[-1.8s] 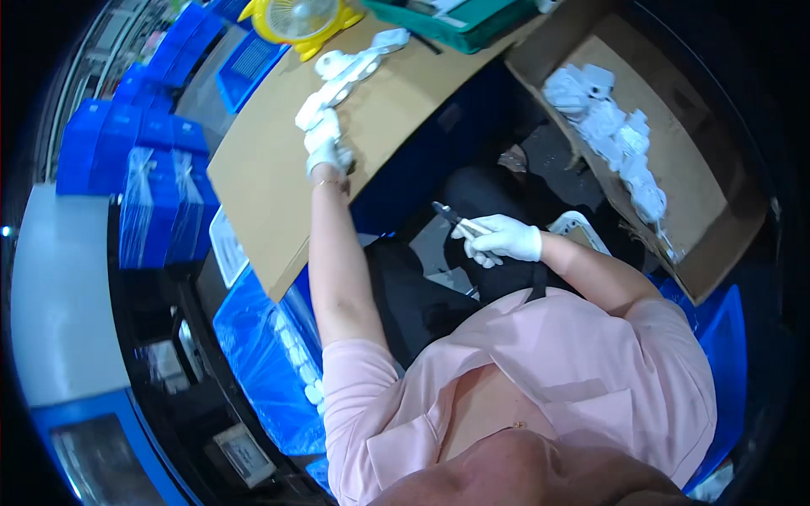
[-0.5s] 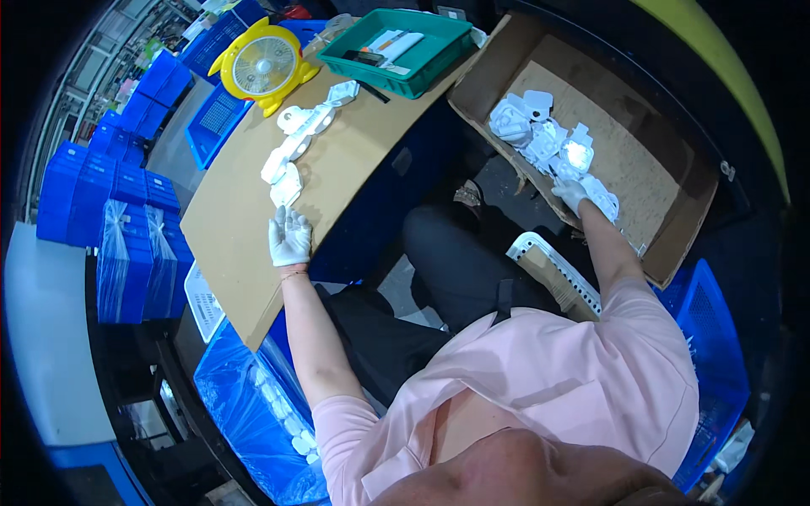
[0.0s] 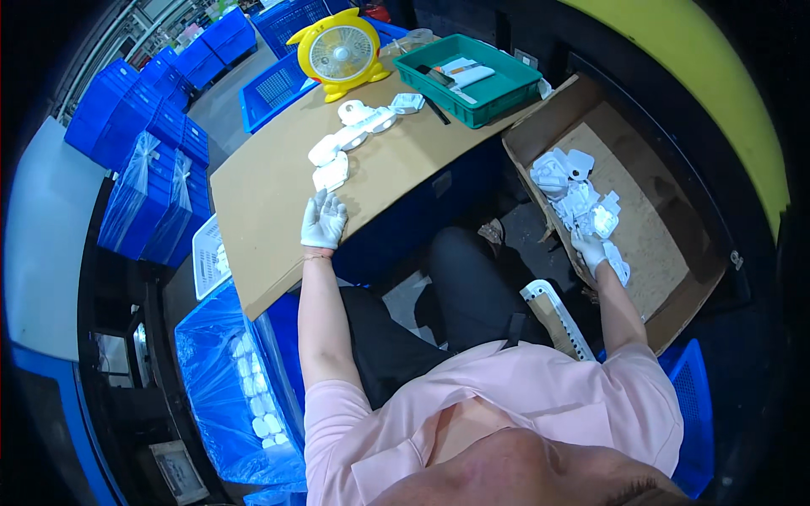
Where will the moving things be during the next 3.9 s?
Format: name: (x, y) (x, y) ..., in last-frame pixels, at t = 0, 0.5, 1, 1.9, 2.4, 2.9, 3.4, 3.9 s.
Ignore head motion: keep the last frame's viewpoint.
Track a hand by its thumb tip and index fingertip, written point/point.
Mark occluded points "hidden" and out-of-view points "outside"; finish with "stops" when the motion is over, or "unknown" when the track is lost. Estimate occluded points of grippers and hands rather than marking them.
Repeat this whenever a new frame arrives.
small cutting pliers: hidden (548, 219) (443, 294) (454, 311) stops
white molded plastic part: (583, 233) (536, 220) (417, 285) (413, 287) (413, 288) (419, 288) (426, 293) (418, 290)
left hand: (307, 201)/(321, 190) (407, 256)/(423, 239) (419, 296)/(412, 250) (409, 294)/(421, 252) (416, 297)/(423, 255) (424, 301)/(430, 259) (434, 306)/(439, 268) (417, 297)/(426, 259)
right hand: (572, 241)/(571, 241) (549, 252)/(543, 236) (450, 315)/(443, 292) (474, 326)/(464, 304) (474, 325)/(463, 304) (473, 325)/(463, 307) (479, 320)/(471, 317) (477, 321)/(467, 315)

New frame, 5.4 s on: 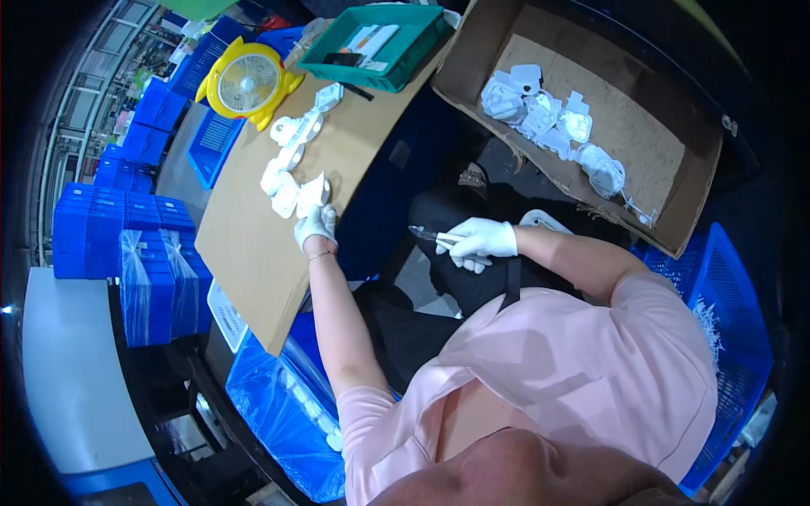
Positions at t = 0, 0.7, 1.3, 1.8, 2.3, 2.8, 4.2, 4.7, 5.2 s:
small cutting pliers: (434, 237) (597, 132) (592, 170) (603, 141) (534, 175) (417, 236) (450, 283) stops
white molded plastic part: (604, 172) (587, 156) (588, 162) (590, 166) (500, 159) (406, 291) (397, 279) (401, 277) (411, 275)
left hand: (314, 204)/(312, 201) (279, 213)/(285, 204) (314, 224)/(321, 214) (411, 250)/(422, 246) (415, 251)/(433, 247) (396, 281)/(425, 249) (412, 284)/(410, 240) (421, 285)/(417, 243) (426, 280)/(420, 243)
right hand: (454, 255)/(441, 254) (584, 145)/(593, 145) (594, 174)/(598, 170) (604, 162)/(605, 150) (530, 156)/(528, 133) (434, 255)/(422, 235) (474, 281)/(459, 272) (470, 283)/(462, 282) (476, 280)/(467, 281)

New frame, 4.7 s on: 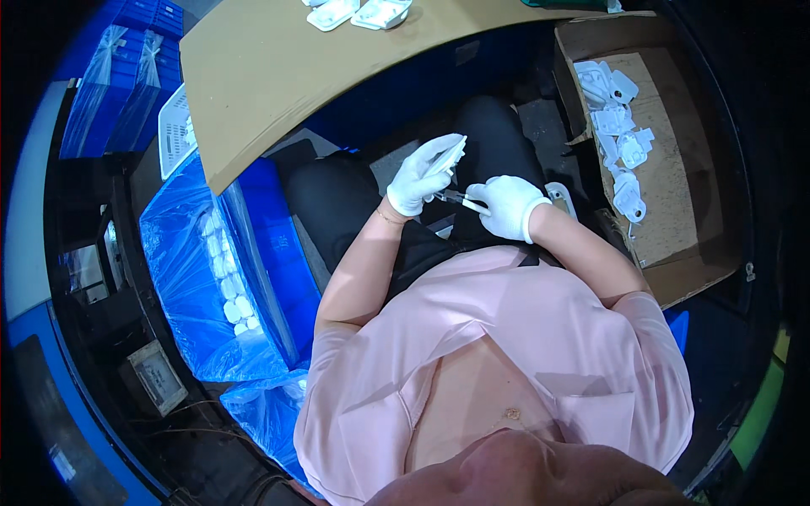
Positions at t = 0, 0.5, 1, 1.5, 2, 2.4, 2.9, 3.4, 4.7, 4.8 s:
small cutting pliers: (461, 200) (460, 201) (475, 164) (488, 153) (486, 150) (490, 137) (592, 175) (639, 200) (484, 151) (507, 150)
white molded plastic part: (444, 162) (447, 166) (428, 155) (390, 88) (349, 18) (354, 6) stops
white molded plastic part: (629, 199) (629, 199) (629, 199) (629, 199) (629, 199) (629, 199) (620, 183) (622, 192) (471, 130) (479, 139)
left hand: (447, 183)/(456, 138) (451, 180)/(455, 141) (412, 148)/(434, 118) (357, 75)/(379, 69) (403, 46)/(351, 10) (386, 23)/outside (314, 28)/(308, 22) (305, 54)/(310, 45) (451, 145)/(467, 120) (463, 145)/(473, 123)
right hand: (488, 209)/(476, 204) (491, 210)/(477, 205) (488, 193)/(476, 185) (494, 182)/(480, 173) (493, 183)/(477, 172) (490, 172)/(480, 157) (622, 182)/(625, 186) (627, 197)/(629, 203) (487, 187)/(477, 165) (507, 183)/(497, 161)

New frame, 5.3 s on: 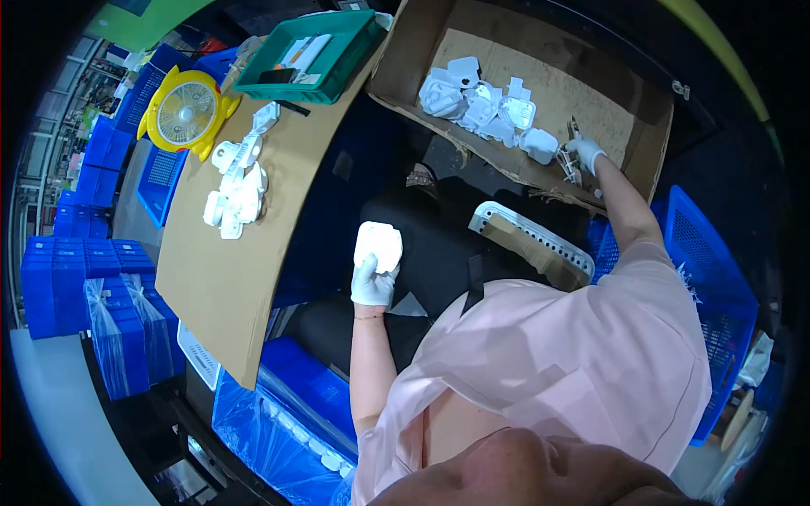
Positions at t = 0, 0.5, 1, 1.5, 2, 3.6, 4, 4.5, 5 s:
small cutting pliers: (576, 133) (556, 161) (566, 136) hidden hidden (416, 273) (417, 276) (418, 272) (410, 267)
white molded plastic part: (378, 247) (381, 240) (383, 235) (380, 248) (346, 275) (347, 288) (357, 291) (361, 288) (333, 296)
thin white plastic sprue: (568, 167) (566, 165) (562, 145) hidden hidden hidden hidden hidden hidden
left hand: (373, 257)/(370, 235) (373, 251)/(372, 230) (377, 245)/(378, 224) (383, 246)/(381, 228) (351, 264)/(347, 246) (368, 285)/(362, 233) (385, 283)/(373, 236) (393, 279)/(377, 238) (353, 283)/(346, 239)
right hand: (563, 147)/(564, 148) (554, 175)/(555, 165) (575, 156)/(566, 137) (731, 254)/(747, 254) (695, 195)/(696, 208) (437, 279)/(420, 263) (436, 280)/(428, 268) (432, 264)/(421, 261) (429, 270)/(416, 265)

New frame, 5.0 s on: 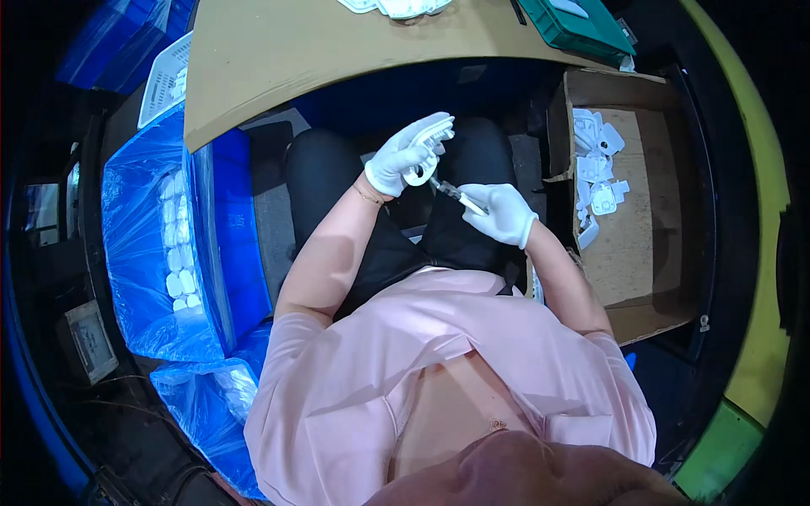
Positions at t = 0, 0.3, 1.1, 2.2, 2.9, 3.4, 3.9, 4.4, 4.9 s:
small cutting pliers: (457, 195) (523, 168) (546, 214) (605, 205) (468, 186) (461, 204) (458, 209) (454, 215) (452, 215)
white molded plastic part: (428, 147) (425, 140) outside outside stops
white molded plastic part: (589, 233) (589, 233) (589, 233) (598, 189) (420, 153) (427, 160) (434, 168) (440, 178) (440, 177)
left hand: (427, 155)/(446, 118) (408, 131)/(436, 110) (354, 3)/outside (455, 143)/(446, 104) (398, 145)/(427, 109) (413, 154)/(445, 120) (429, 174)/(452, 132) (439, 186)/(459, 148) (443, 183)/(457, 150)
right hand: (470, 214)/(462, 199) (530, 178)/(502, 171) (551, 201)/(536, 192) (590, 214)/(593, 202) (460, 222)/(471, 187) (478, 232)/(481, 202) (480, 232)/(477, 207) (472, 224)/(474, 217) (467, 219)/(473, 218)

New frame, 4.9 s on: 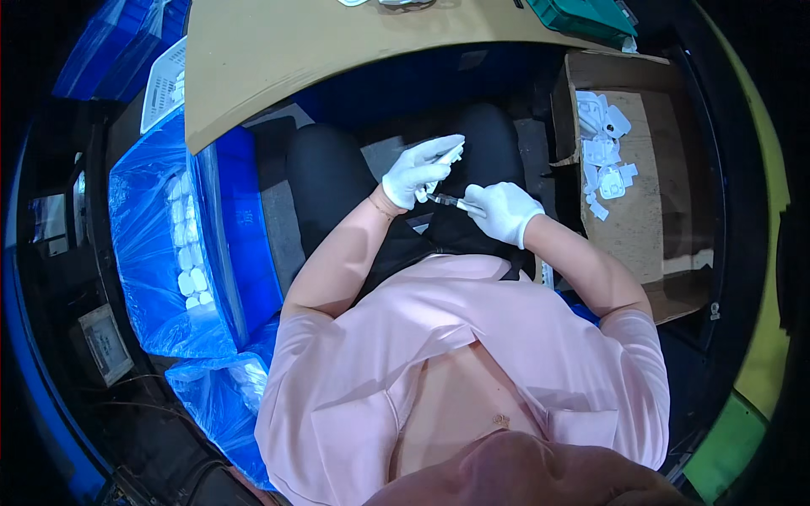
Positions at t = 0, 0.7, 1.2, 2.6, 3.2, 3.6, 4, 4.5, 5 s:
small cutting pliers: (456, 202) (492, 157) (489, 157) (603, 157) (527, 131) (535, 131) (575, 149) (589, 167) (600, 182)
white molded plastic part: (440, 166) (377, 79) outside outside outside stops
white square plastic cover: hidden hidden hidden (586, 146) (515, 160) (304, 34) (267, 41) (280, 39) (280, 39)
left hand: (443, 171)/(457, 138) (325, 64)/(375, 49) (366, 10)/(340, 2) outside (489, 174)/(513, 147) (322, 52)/(287, 29) (298, 58)/(253, 47) (336, 63)/(302, 40) (462, 147)/(476, 114)
right hand: (471, 206)/(477, 205) (495, 179)/(487, 175) (490, 182)/(481, 176) (584, 153)/(587, 150) (507, 148)/(505, 139) (513, 143)/(516, 142) (558, 150)/(558, 156) (583, 206)/(586, 209) (591, 188)/(597, 189)

